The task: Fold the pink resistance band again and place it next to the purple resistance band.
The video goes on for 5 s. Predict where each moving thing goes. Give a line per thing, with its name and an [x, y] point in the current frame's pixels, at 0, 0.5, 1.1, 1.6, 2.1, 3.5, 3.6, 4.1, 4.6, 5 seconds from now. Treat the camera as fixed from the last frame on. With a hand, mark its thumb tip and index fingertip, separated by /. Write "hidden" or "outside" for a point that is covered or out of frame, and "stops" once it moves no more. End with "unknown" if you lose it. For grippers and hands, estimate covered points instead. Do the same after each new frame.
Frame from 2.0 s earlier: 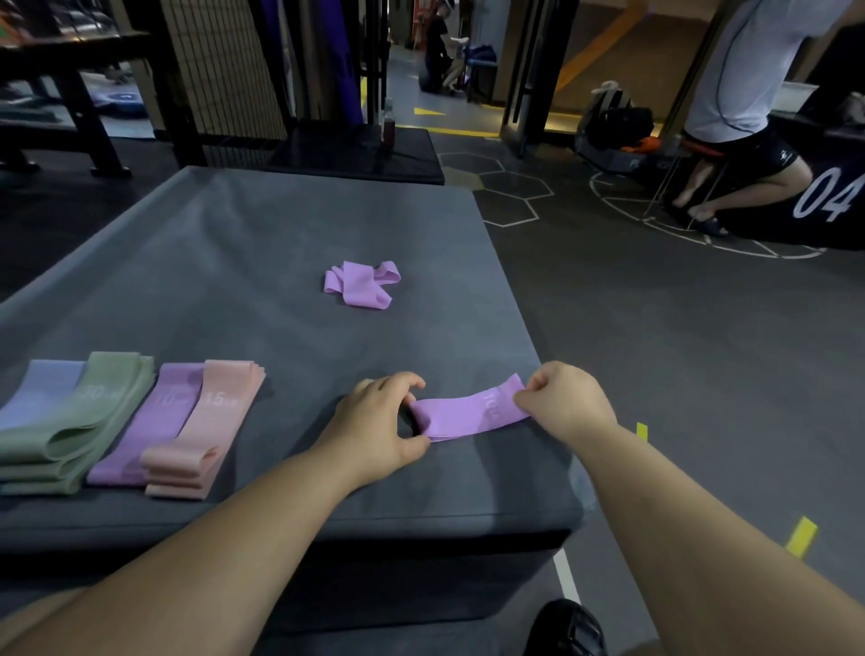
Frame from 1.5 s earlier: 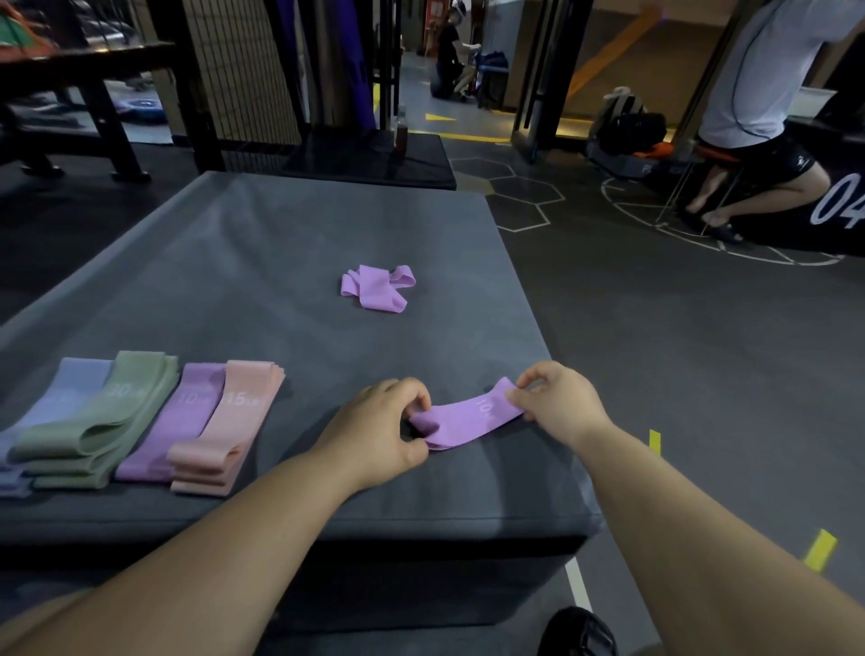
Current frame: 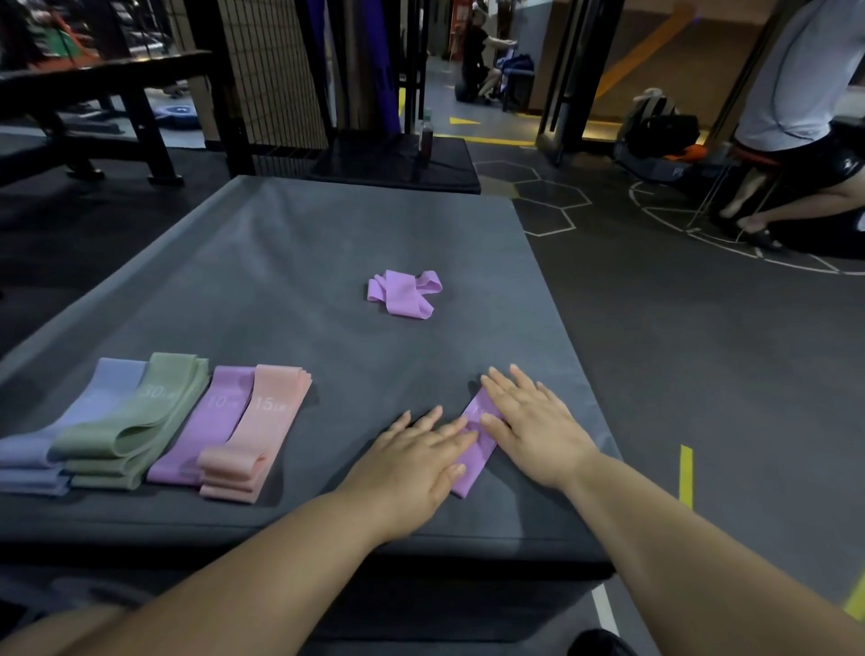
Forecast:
purple resistance band: [476, 441] [475, 442] [475, 438] [480, 435] [476, 434] [342, 400] [299, 397] [190, 387] [159, 419] [169, 422]
left hand: [458, 455]/[478, 418] [461, 469]/[471, 416] [462, 472]/[470, 418] [464, 468]/[476, 420] [448, 438]/[430, 433] [306, 433]/[305, 435] [265, 437]/[260, 428] [167, 426]/[148, 427] [134, 461]/[98, 455] [132, 457]/[94, 441]
right hand: [483, 412]/[482, 371] [480, 415]/[487, 374] [481, 410]/[489, 370] [493, 398]/[491, 366] [521, 395]/[514, 412] [403, 350]/[404, 342] [362, 347]/[363, 339] [266, 333]/[258, 331] [250, 357]/[229, 358] [258, 362]/[244, 362]

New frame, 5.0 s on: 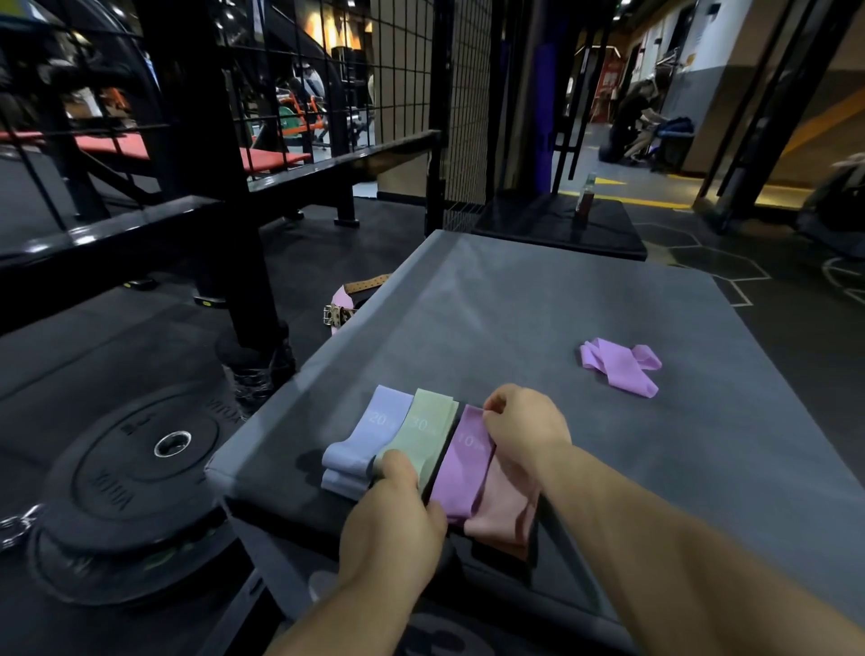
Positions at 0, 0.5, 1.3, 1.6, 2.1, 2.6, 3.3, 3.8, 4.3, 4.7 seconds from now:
purple resistance band: [464, 463] [463, 463] [472, 449] stops
pink resistance band: [506, 499] [506, 499] [506, 499] [512, 484] [513, 484] [514, 484] [524, 482] stops
left hand: [426, 485]/[398, 463] [431, 481]/[418, 480] [462, 481]/[465, 482] [498, 499]/[492, 484] [487, 504]/[482, 499] [488, 507]/[482, 496] [512, 486]/[519, 451] [508, 470]/[508, 448] [505, 494]/[499, 491] [520, 516]/[526, 516]
right hand: [503, 414]/[486, 410] [490, 413]/[483, 413] [537, 396]/[537, 418] [525, 439]/[537, 444] [524, 444]/[531, 446] [513, 441]/[536, 447] [537, 435]/[546, 432] [532, 434]/[540, 429] [538, 431]/[541, 417] [530, 439]/[517, 413]

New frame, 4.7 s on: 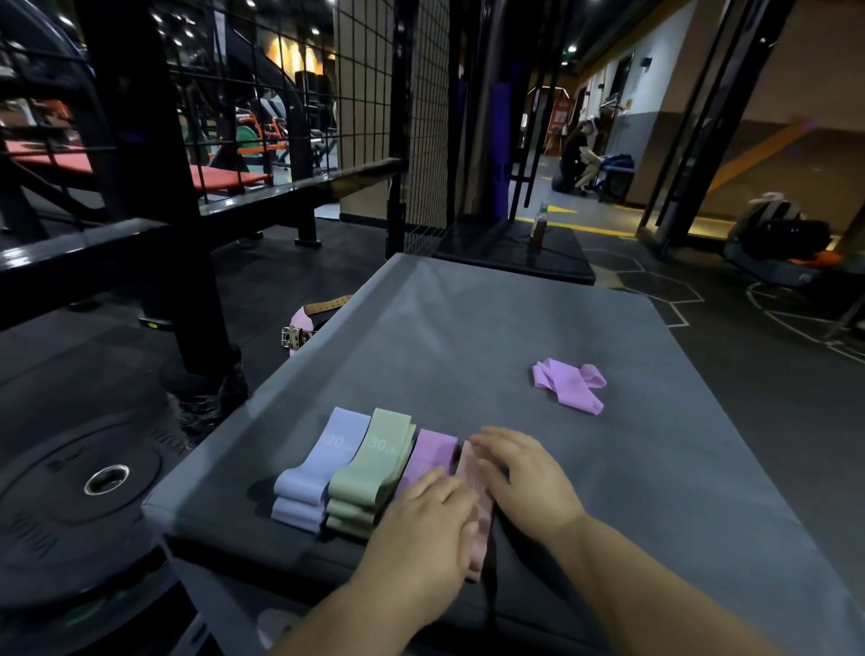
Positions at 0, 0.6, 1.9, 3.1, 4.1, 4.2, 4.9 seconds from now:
purple resistance band: [568, 383] [568, 383] [568, 383] [568, 383] [574, 395] [585, 406] [708, 548]
left hand: [472, 536]/[478, 536] [472, 519]/[463, 483] [477, 547]/[469, 493] [543, 493]/[531, 454] [592, 463]/[573, 428] [592, 461]/[571, 419] [665, 560]/[652, 509]
right hand: [484, 459]/[471, 434] [490, 445]/[491, 448] [476, 463]/[465, 429] [562, 446]/[554, 421] [596, 432]/[584, 432] [602, 448]/[590, 437] [774, 614]/[746, 606]

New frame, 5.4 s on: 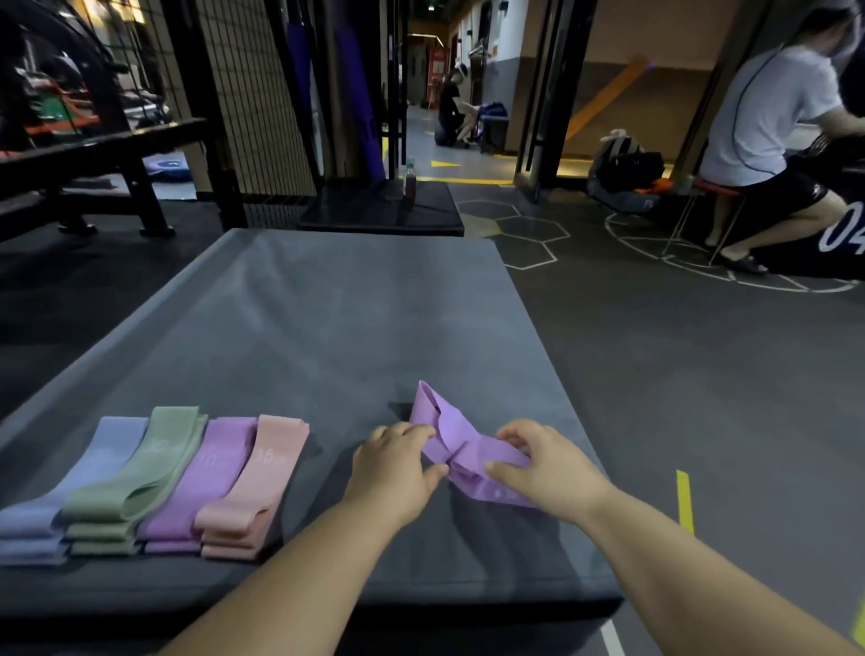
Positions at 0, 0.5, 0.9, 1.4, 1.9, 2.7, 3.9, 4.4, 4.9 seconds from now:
purple resistance band: [466, 453] [476, 450] [463, 458] [457, 463] [441, 459] [465, 438] [464, 472] [469, 478] [473, 487]
left hand: [446, 455]/[433, 425] [426, 434]/[419, 443] [368, 434]/[367, 441] [398, 455]/[415, 443] [404, 449]/[407, 437] [420, 448]/[404, 437] [363, 480]/[374, 477] [355, 496]/[352, 451] [348, 505]/[346, 493]
right hand: [487, 463]/[495, 437] [521, 429]/[525, 413] [539, 435]/[531, 428] [505, 444]/[493, 422] [468, 463]/[494, 463] [531, 408]/[533, 415] [572, 434]/[568, 428] [585, 449]/[575, 435] [585, 456]/[577, 446]

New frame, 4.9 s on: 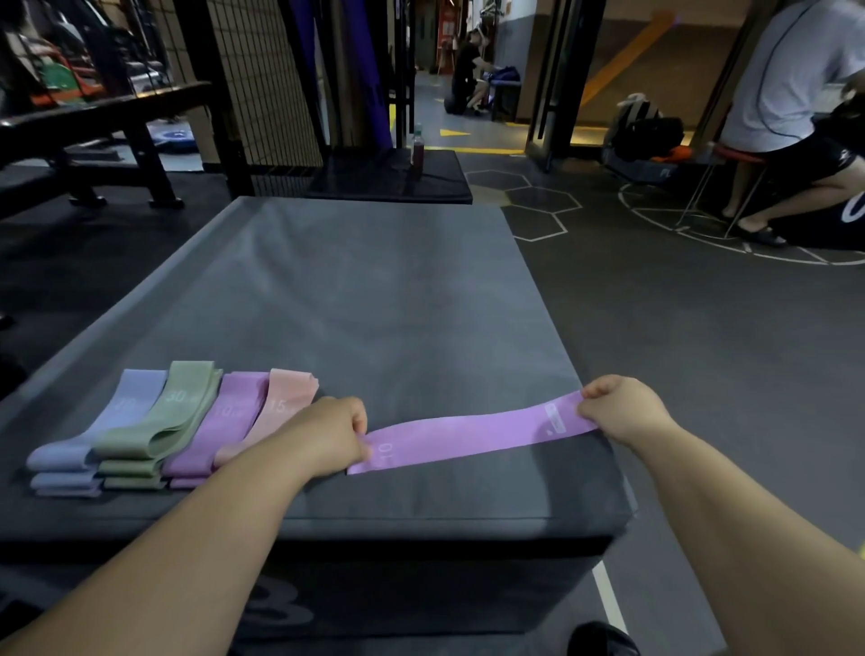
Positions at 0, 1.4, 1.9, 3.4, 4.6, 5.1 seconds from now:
purple resistance band: [473, 434] [454, 427] [446, 427] [507, 419] [507, 419] [464, 438]
left hand: [356, 451]/[354, 439] [320, 426]/[351, 394] [418, 421]/[407, 372] [467, 429]/[453, 377] [460, 432]/[457, 378] [418, 456]/[426, 417]
right hand: [584, 410]/[576, 401] [564, 414]/[557, 402] [457, 417]/[429, 421] [555, 406]/[565, 414] [553, 409]/[556, 397] [517, 418]/[510, 402]

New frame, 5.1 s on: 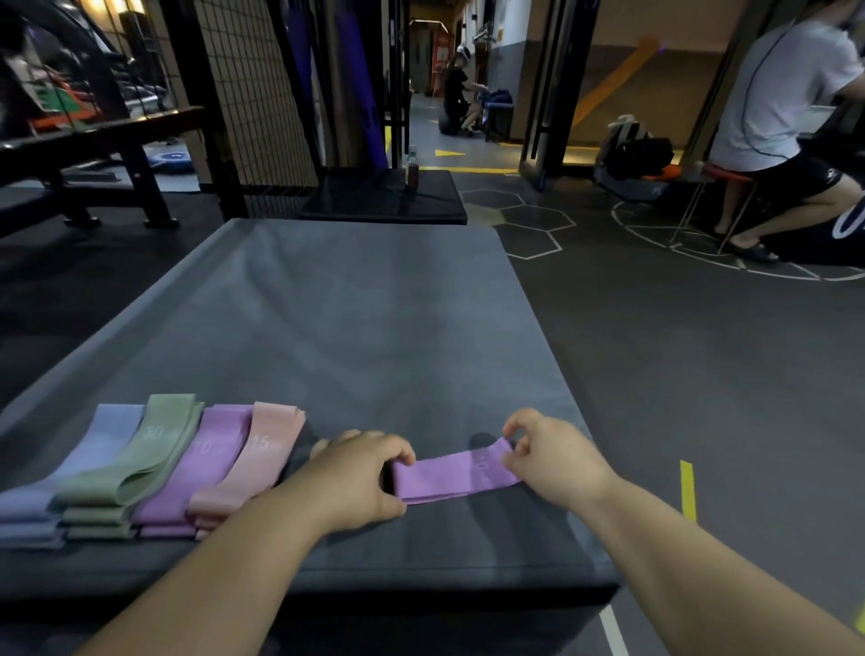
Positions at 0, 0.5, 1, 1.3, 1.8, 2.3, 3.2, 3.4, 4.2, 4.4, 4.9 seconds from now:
purple resistance band: [457, 475] [472, 470] [470, 471] [468, 473] [474, 468] [462, 473] [441, 446] [397, 439] [181, 444] [186, 446] [190, 460]
left hand: [408, 496]/[417, 453] [447, 470]/[448, 421] [467, 502]/[448, 434] [460, 500]/[448, 437] [461, 480]/[448, 424] [405, 469]/[404, 448] [375, 461]/[389, 450] [328, 465]/[334, 460] [91, 473]/[91, 467] [109, 475]/[105, 469] [125, 489]/[112, 487]
right hand: [513, 452]/[505, 434] [503, 443]/[497, 408] [480, 507]/[488, 426] [481, 508]/[488, 426] [496, 455]/[493, 419] [513, 466]/[537, 478] [499, 429]/[490, 421] [458, 413]/[448, 406] [239, 381]/[226, 380] [232, 387]/[228, 389] [245, 403]/[225, 399]

